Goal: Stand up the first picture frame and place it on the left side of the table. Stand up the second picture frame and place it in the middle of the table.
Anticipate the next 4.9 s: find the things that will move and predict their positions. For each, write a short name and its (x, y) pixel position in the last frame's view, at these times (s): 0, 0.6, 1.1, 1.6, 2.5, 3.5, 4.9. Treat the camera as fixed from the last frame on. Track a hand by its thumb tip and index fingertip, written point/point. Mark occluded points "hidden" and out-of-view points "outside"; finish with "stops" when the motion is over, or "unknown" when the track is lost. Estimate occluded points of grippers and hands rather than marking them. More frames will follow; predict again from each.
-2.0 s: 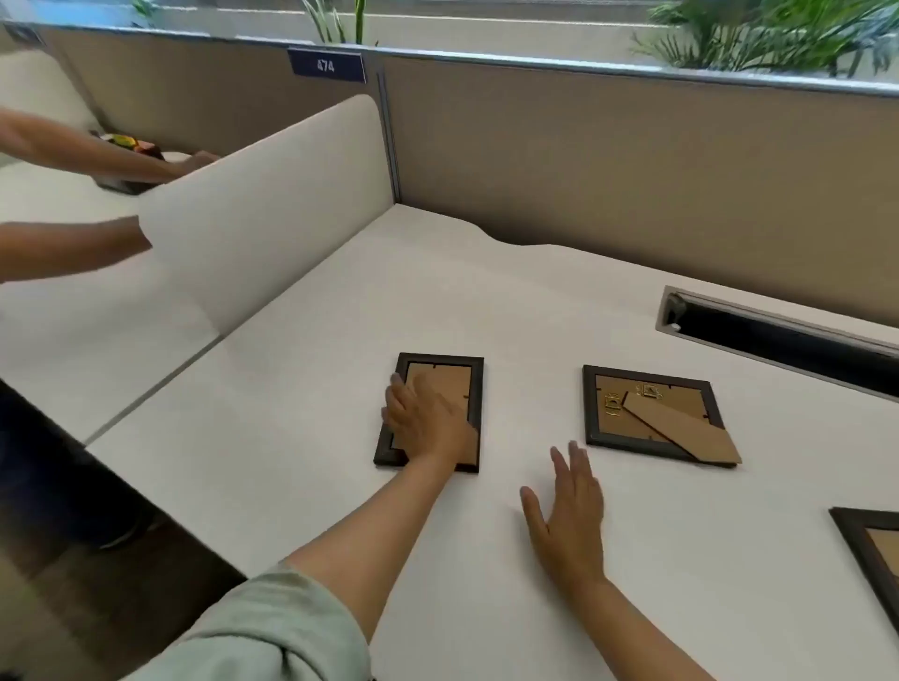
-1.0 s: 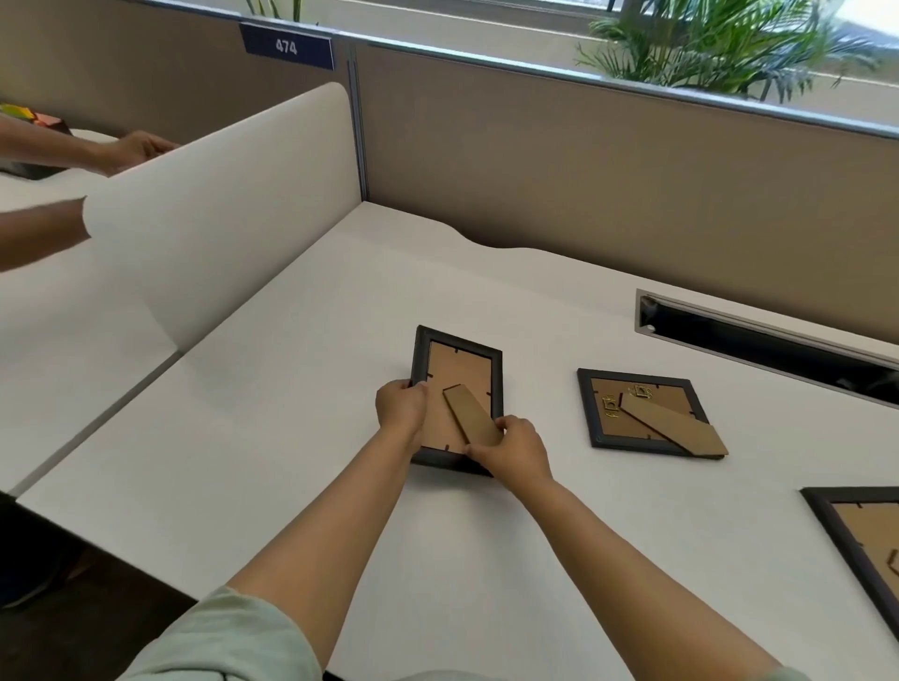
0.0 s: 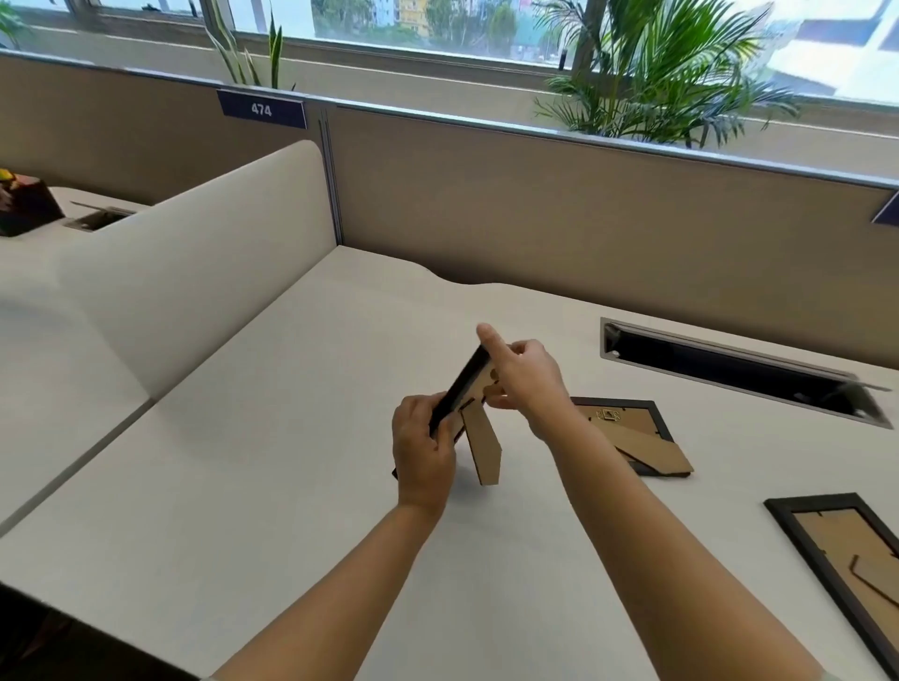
dark brown picture frame with colorful flowers: (459, 397) (443, 370) (450, 343) (444, 352) stops
black picture frame with flower vase print: (628, 435) (628, 435) (628, 435) (628, 435) (628, 435) (628, 435) (696, 448)
left hand: (445, 415)/(451, 397) (393, 365)/(370, 353) (398, 334)/(409, 330) (399, 339)/(403, 332) (450, 433)/(453, 419) (627, 496)/(588, 470) (612, 460)/(607, 463)
right hand: (479, 325)/(502, 348) (475, 336)/(467, 311) (492, 310)/(475, 295) (484, 314)/(476, 296) (545, 441)/(571, 415) (741, 536)/(745, 500) (768, 410)/(753, 411)

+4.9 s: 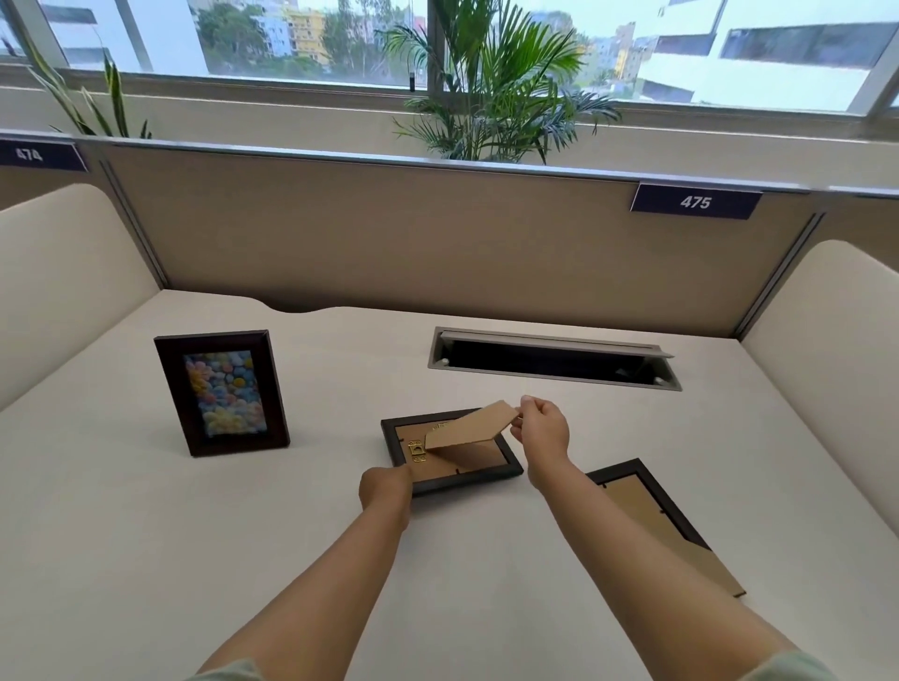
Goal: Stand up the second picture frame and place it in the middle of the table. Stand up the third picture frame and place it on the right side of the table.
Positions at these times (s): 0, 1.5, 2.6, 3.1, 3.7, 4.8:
black picture frame with flower vase print: (452, 451) (460, 428) (453, 421) stops
black picture frame with green birthday print: (657, 522) (657, 522) (657, 522) (657, 522) (632, 539) (648, 534)
left hand: (408, 474)/(403, 479) (402, 381)/(443, 395) (391, 432)/(378, 435) (467, 487)/(463, 490) (603, 538)/(573, 504) (592, 471)/(590, 485)
right hand: (529, 399)/(520, 402) (505, 410)/(500, 397) (517, 437)/(543, 407) (547, 507)/(567, 471) (715, 563)/(724, 534) (747, 585)/(759, 588)

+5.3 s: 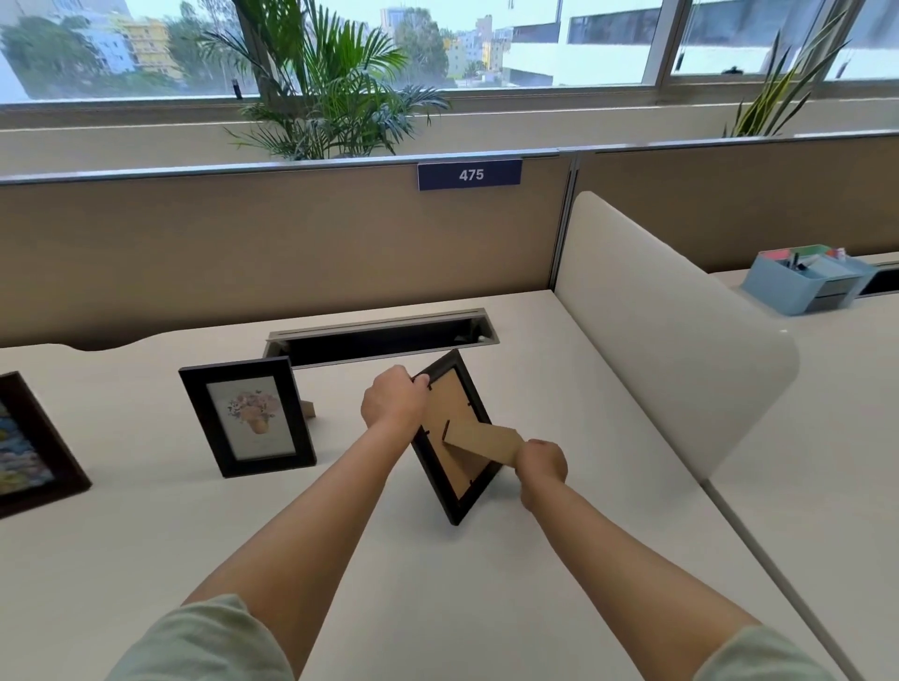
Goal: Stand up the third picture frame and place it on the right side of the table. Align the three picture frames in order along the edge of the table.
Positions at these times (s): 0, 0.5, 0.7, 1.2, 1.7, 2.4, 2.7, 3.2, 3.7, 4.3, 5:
black picture frame with green birthday print: (455, 437) (467, 438) (474, 438) (503, 426) stops
left hand: (419, 372)/(409, 389) (441, 371)/(436, 381) (449, 372)/(446, 376) (479, 349)/(468, 371) (471, 378)/(466, 385) (447, 395)/(433, 394) (442, 422)/(429, 420) (324, 495)/(306, 481) (154, 539)/(149, 518) (65, 565)/(67, 545) (18, 552)/(34, 527)
right hand: (526, 456)/(518, 447) (515, 406)/(534, 383) (446, 430)/(463, 375) (522, 395)/(521, 380) (544, 404)/(539, 387) (472, 386)/(476, 351) (446, 418)/(436, 388) (356, 489)/(346, 451) (203, 528)/(202, 485) (68, 546)/(74, 504) (51, 526)/(65, 487)

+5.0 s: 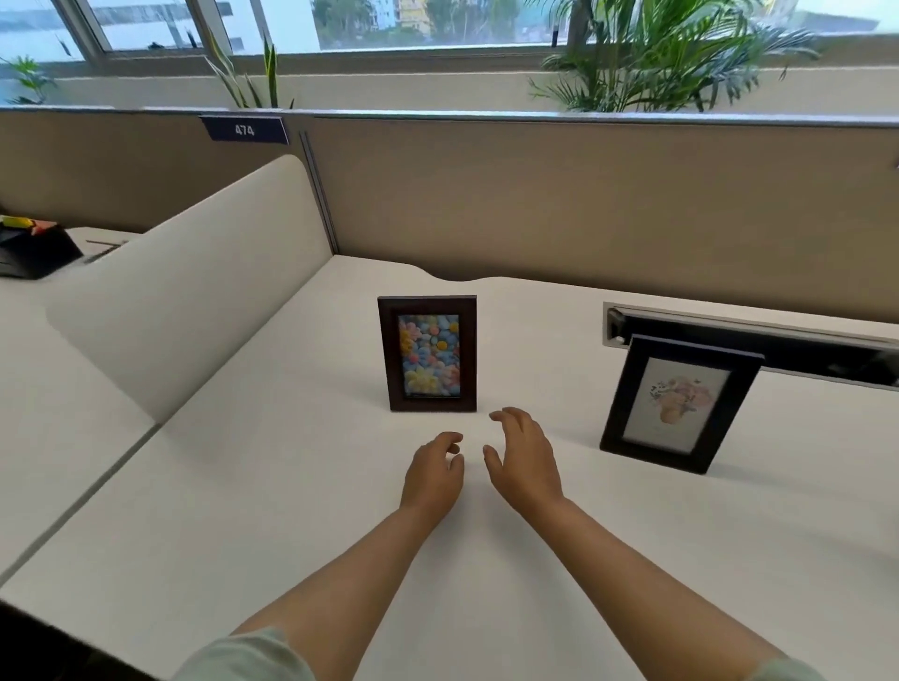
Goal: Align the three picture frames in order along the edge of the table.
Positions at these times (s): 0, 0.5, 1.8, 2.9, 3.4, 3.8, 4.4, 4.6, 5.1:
dark brown picture frame with colorful flowers: (430, 354) (430, 354) (399, 264) stops
black picture frame with flower vase print: (677, 404) (677, 404) (677, 404) (677, 404) (677, 404) (666, 404) (669, 402) (655, 398) (536, 327)
left hand: (456, 453)/(459, 434) (331, 448)/(330, 422) (363, 363)/(365, 340) (367, 373)/(367, 352) (436, 405)/(440, 383) (532, 444)/(529, 417) (637, 433)/(636, 394) (624, 424)/(616, 386) (478, 373)/(464, 339)
right hand: (486, 443)/(492, 411) (456, 379)/(485, 361) (421, 279)/(425, 278) (439, 338)/(457, 331) (493, 401)/(500, 386) (680, 465)/(688, 450) (712, 429)/(704, 417) (696, 422)/(686, 410) (567, 351)/(563, 344)

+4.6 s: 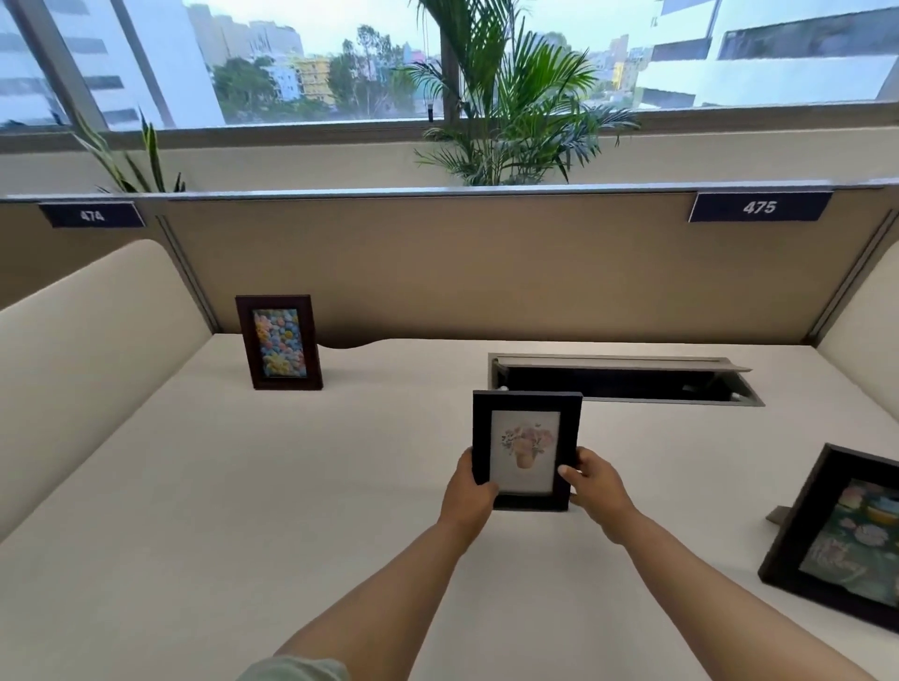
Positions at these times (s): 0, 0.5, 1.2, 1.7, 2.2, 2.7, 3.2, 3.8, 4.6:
black picture frame with flower vase print: (524, 451) (405, 395) (360, 349) stops
left hand: (496, 484)/(487, 445) (351, 454)/(336, 418) (295, 450)/(295, 419) (306, 433)/(306, 405) (307, 433)/(306, 405) (306, 432)/(306, 405) (306, 432)/(306, 405) (303, 433)/(302, 407) (365, 481)/(372, 455)
right hand: (563, 468)/(555, 457) (439, 416)/(437, 408) (382, 364)/(385, 359) (380, 361)/(383, 355) (377, 357)/(381, 351) (376, 355)/(380, 348) (376, 355)/(381, 349) (375, 372)/(392, 360) (431, 464)/(442, 442)

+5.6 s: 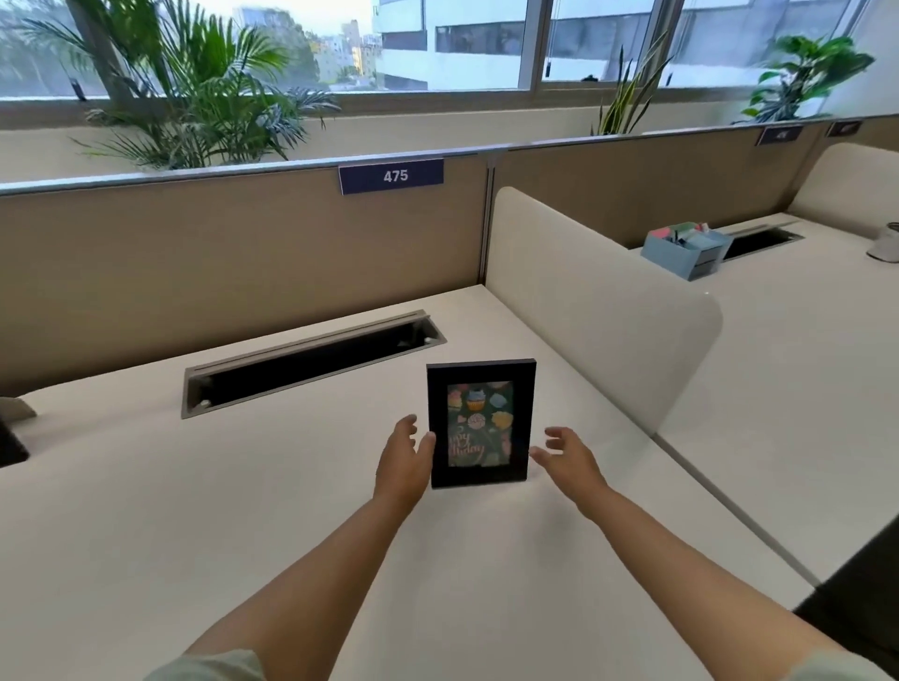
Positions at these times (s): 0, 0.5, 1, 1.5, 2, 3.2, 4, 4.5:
black picture frame with green birthday print: (480, 423) (466, 421) (319, 430) (62, 477) (9, 445) (65, 387) stops
left hand: (428, 429)/(414, 414) (408, 417)/(416, 408) (244, 432)/(261, 424) outside outside outside stops
right hand: (530, 448)/(542, 433) (508, 425)/(502, 416) (369, 426)/(364, 417) (139, 460)/(131, 454) (64, 439)/(69, 430) (106, 384)/(114, 380) stops

